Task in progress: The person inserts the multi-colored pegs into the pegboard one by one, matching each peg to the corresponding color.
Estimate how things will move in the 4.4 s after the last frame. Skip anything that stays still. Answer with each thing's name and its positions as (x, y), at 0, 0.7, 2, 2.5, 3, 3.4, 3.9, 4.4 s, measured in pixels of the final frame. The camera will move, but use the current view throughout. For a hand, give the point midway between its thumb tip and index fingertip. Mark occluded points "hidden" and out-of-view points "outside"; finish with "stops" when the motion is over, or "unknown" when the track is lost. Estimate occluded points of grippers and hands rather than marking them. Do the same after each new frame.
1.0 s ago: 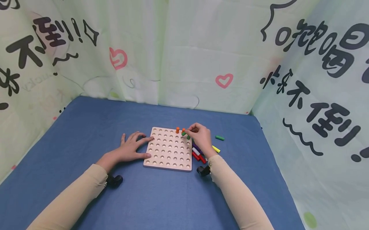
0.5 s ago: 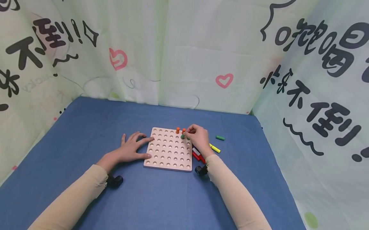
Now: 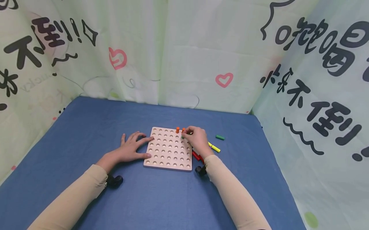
green peg: (220, 137) (220, 137) (220, 137) (229, 140) (223, 140) (218, 140) (205, 136) (195, 134)
right hand: (188, 134) (195, 132) (223, 136) (230, 138) (227, 134) (221, 133) (211, 131) (202, 129)

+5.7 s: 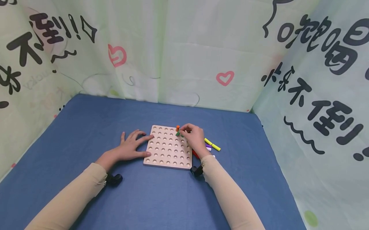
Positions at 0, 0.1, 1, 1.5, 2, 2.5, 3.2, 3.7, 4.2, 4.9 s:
yellow peg: (216, 147) (216, 147) (216, 147) (216, 147) (216, 147) (216, 147) (216, 146) (217, 146) (218, 145) (211, 139)
right hand: (185, 130) (185, 130) (185, 130) (196, 133) (212, 137) (223, 144) (223, 147) (225, 145) (226, 141) (219, 135)

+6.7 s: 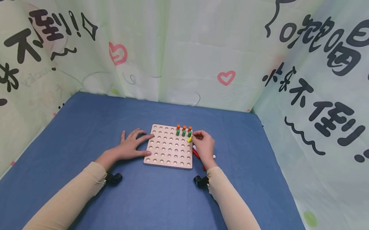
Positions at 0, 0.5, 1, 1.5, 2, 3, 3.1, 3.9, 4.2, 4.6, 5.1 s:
yellow peg: hidden hidden hidden hidden (209, 140) (212, 139) (212, 139) (207, 137) (203, 136) (198, 134) (191, 133)
right hand: (197, 134) (193, 135) (196, 135) (205, 136) (211, 139) (216, 138) (216, 138) (212, 136) (208, 134) (203, 132) (197, 132)

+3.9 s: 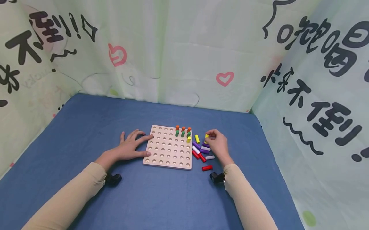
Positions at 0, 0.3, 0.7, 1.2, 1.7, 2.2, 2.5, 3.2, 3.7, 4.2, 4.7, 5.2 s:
yellow peg: (206, 138) (202, 137) (197, 135) (190, 134) (185, 136) (183, 137) stops
right hand: (211, 136) (207, 135) (202, 133) (196, 133) (192, 134) (190, 136) (190, 137) (189, 137) (189, 138) (193, 136) (201, 134) (201, 136)

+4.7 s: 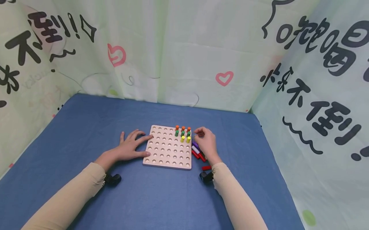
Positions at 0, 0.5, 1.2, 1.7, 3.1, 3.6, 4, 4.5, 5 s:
yellow peg: hidden (196, 137) (197, 136) (199, 135) (190, 131) (181, 133) (178, 137) stops
right hand: (200, 134) (201, 136) (200, 135) (202, 134) (197, 128) (189, 131) (187, 135) (185, 135) (183, 137)

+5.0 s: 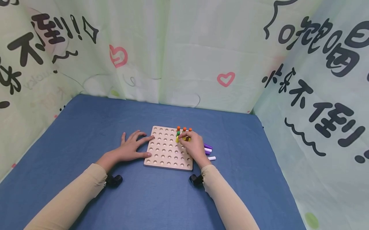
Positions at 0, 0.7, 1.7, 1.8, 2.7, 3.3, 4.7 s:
purple peg: hidden hidden (206, 146) (207, 146) (208, 147) (211, 142) (198, 142)
right hand: (184, 138) (189, 137) (212, 143) (214, 143) (216, 146) (218, 140) (202, 138)

